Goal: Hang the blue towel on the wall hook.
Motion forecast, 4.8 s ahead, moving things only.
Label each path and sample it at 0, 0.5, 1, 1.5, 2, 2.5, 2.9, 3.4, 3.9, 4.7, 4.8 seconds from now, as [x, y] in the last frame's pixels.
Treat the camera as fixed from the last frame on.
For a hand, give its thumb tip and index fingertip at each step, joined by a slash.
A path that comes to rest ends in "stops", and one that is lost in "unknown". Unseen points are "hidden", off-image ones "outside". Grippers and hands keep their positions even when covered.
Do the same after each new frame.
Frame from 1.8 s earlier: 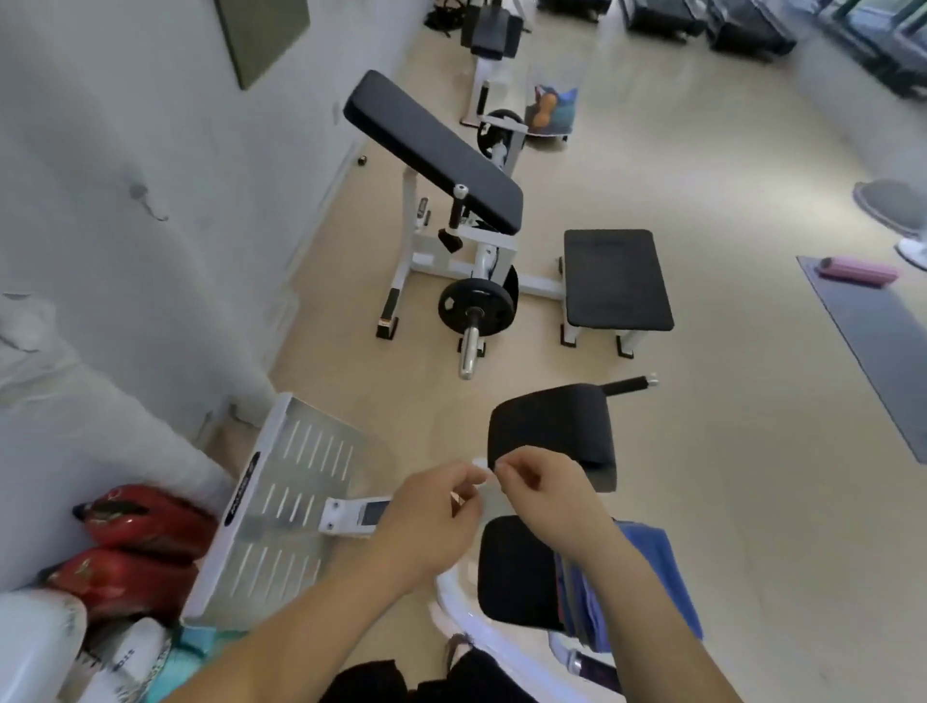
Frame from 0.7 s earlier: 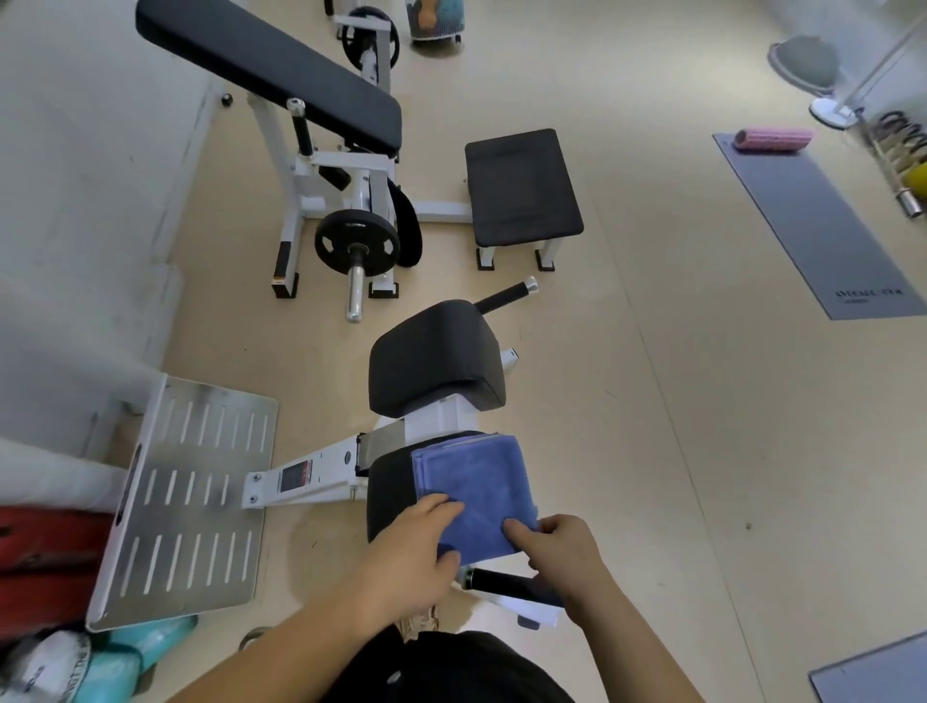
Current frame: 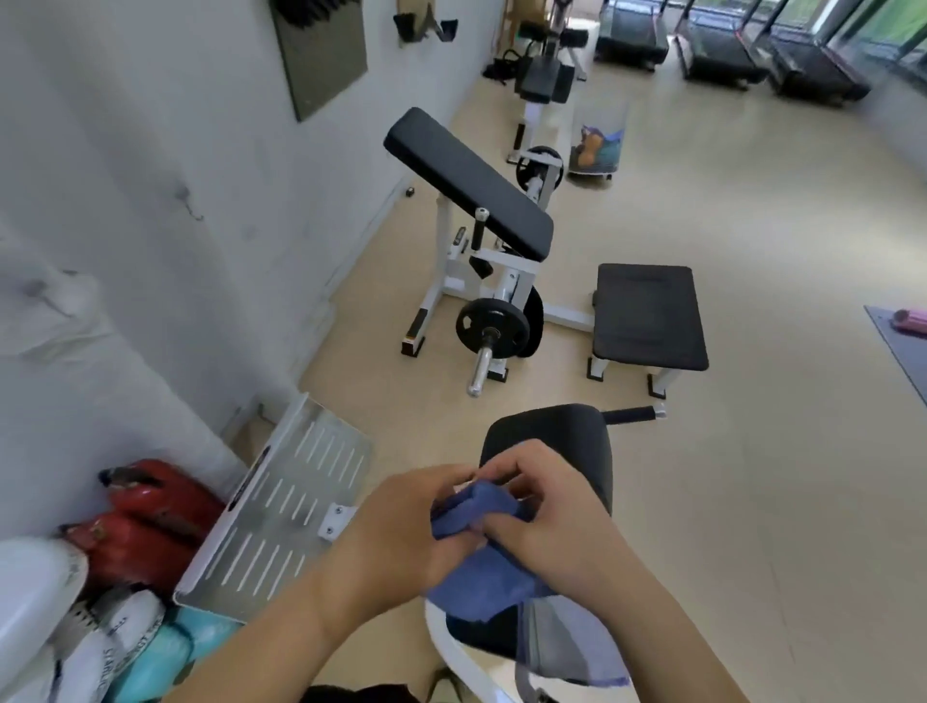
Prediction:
blue towel: [479, 558] [25, 323] outside outside outside outside outside outside outside outside outside
left hand: [480, 526]/[499, 490] outside outside outside outside outside outside outside outside outside outside
right hand: [483, 518]/[484, 485] [75, 275]/[88, 252] outside outside outside outside outside outside outside outside outside

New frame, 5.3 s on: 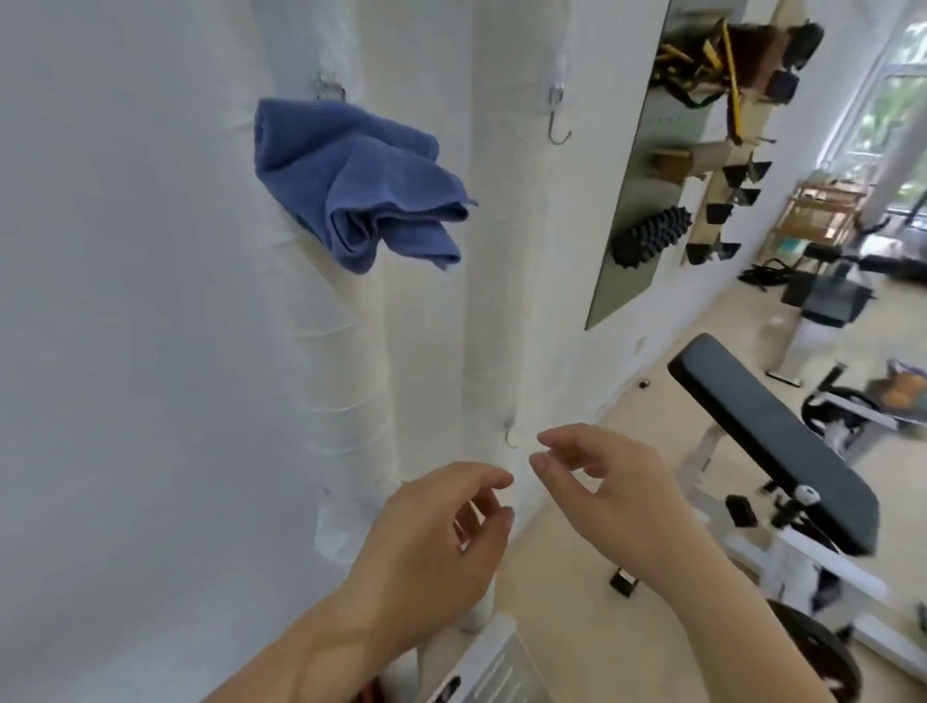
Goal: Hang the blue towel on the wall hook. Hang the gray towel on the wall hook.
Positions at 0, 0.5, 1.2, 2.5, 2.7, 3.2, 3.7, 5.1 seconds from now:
gray towel: hidden outside outside outside outside outside [408, 555] [406, 553]
left hand: [508, 512]/[519, 486] outside unknown
right hand: [533, 461]/[533, 442] outside unknown

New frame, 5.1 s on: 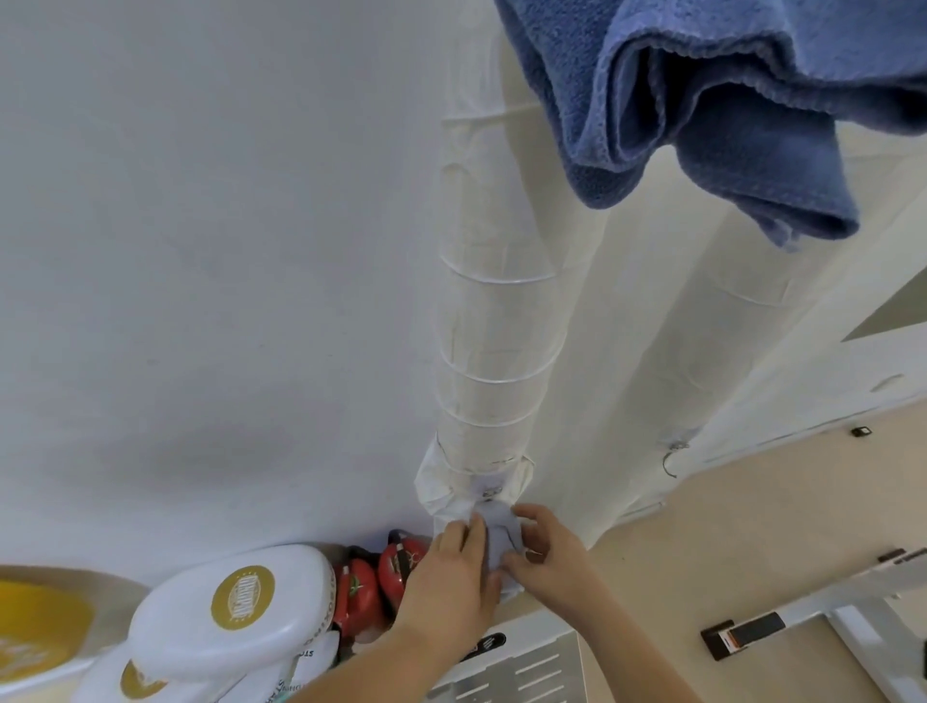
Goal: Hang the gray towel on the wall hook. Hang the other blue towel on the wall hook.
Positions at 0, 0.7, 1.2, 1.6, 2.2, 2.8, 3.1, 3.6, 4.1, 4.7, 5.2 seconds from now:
gray towel: [500, 538] [495, 535] [488, 547] [477, 556] [483, 553] [495, 549] [490, 545] [478, 540] stops
left hand: [498, 553]/[479, 496] [478, 547]/[478, 507] [460, 542]/[465, 529] [451, 563]/[478, 523] [479, 594]/[483, 509] [486, 564]/[490, 504] [478, 579]/[485, 500] [456, 554]/[475, 534] [453, 548]/[474, 522] [436, 554]/[453, 544] [496, 646]/[478, 666]
right hand: [507, 559]/[506, 521] [498, 541]/[502, 508] [505, 545]/[515, 486] [495, 531]/[481, 515] [500, 538]/[497, 509] [488, 551]/[485, 510] [497, 553]/[489, 510] [486, 545]/[497, 500] [487, 536]/[506, 502] [505, 545]/[512, 510] [562, 616]/[560, 598]

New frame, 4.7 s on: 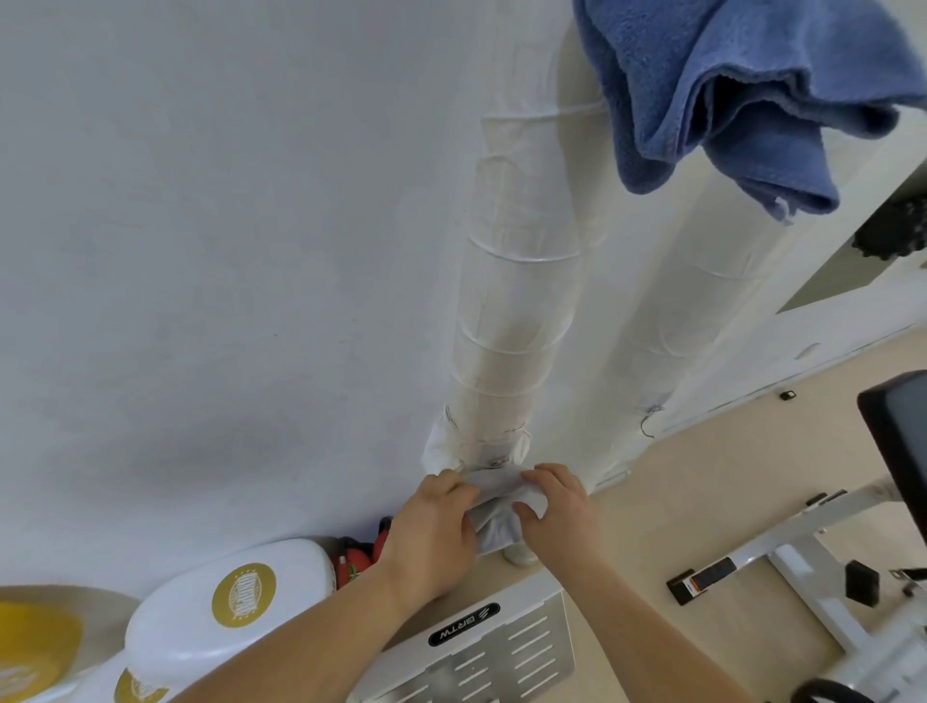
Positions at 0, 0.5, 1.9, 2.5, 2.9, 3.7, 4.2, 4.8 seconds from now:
blue towel: hidden hidden outside outside outside [868, 401] [885, 152] [787, 163]
left hand: [460, 519]/[474, 509] [526, 589]/[511, 609] outside unknown
right hand: [517, 507]/[520, 476] [578, 558]/[574, 545] outside unknown

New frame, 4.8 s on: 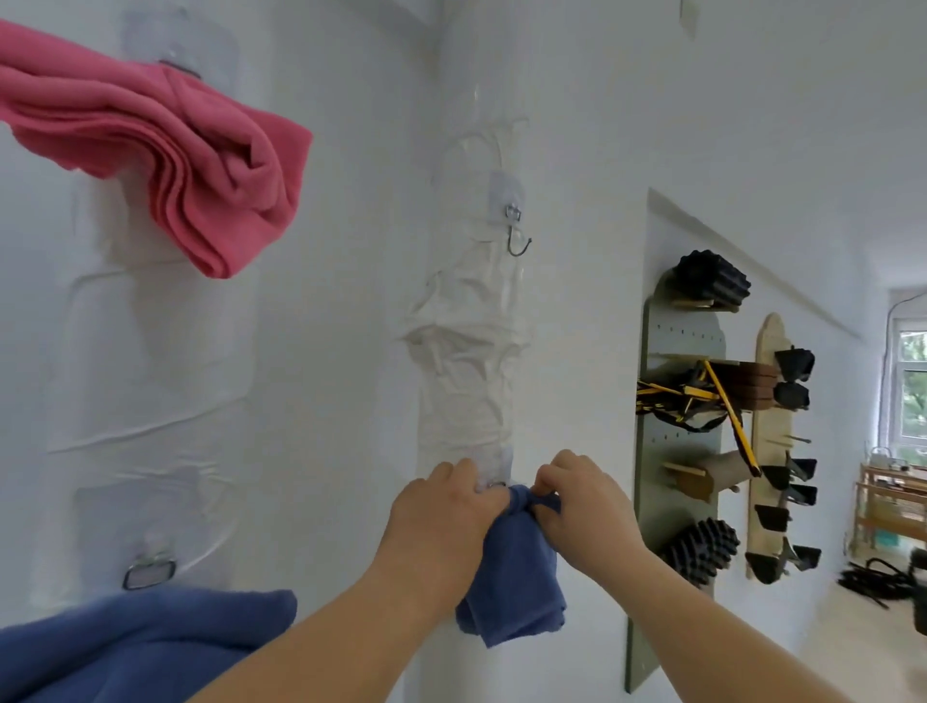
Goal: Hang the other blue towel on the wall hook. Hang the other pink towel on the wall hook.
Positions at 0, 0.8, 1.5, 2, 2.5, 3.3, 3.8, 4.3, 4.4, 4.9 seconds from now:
blue towel: [513, 568] [526, 575] [532, 581] [521, 566] stops
left hand: [496, 513]/[509, 490] [507, 550]/[499, 515] [506, 557]/[491, 510] [497, 559]/[489, 522] [496, 555]/[491, 510] outside unknown
right hand: [536, 495]/[536, 499] [522, 560]/[523, 524] [526, 570]/[512, 512] [521, 581]/[504, 524] [538, 571]/[500, 538] outside/[609, 686] unknown

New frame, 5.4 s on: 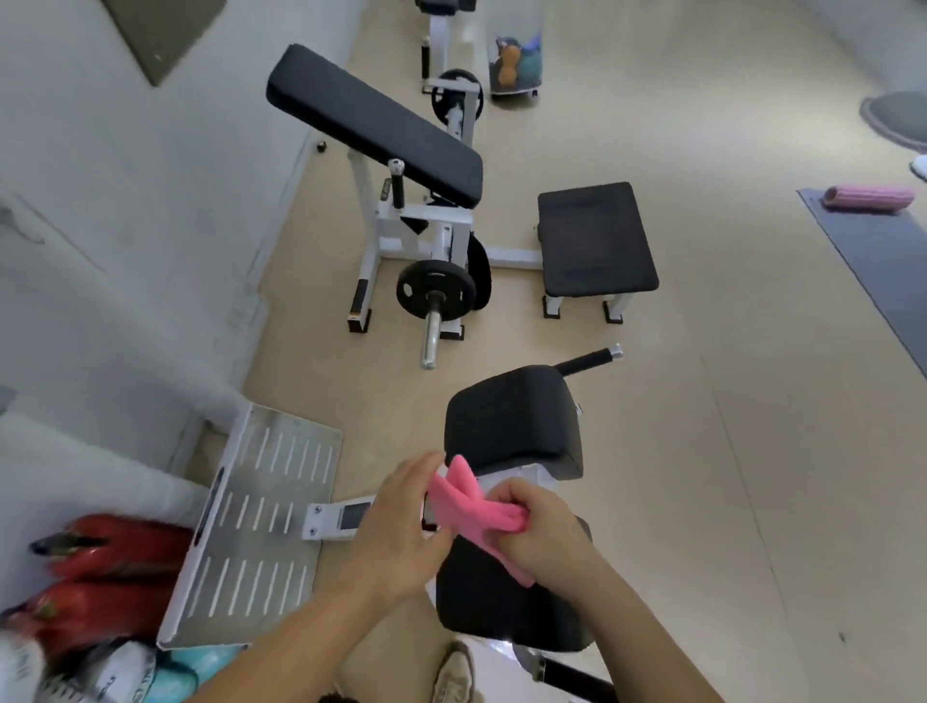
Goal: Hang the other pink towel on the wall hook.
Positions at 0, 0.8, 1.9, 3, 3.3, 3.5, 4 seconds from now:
pink towel: [475, 515] outside [43, 237] [64, 253] [67, 250] [73, 254] [63, 249]
left hand: [458, 519]/[446, 453] outside outside [12, 221]/[15, 230] [45, 235]/[7, 215] [55, 253]/[31, 236] [28, 232]/[2, 206]
right hand: [485, 528]/[485, 520] outside [20, 194]/[20, 193] [59, 245]/[67, 244] [62, 241]/[30, 233] [70, 245]/[41, 240] [63, 241]/[24, 237]

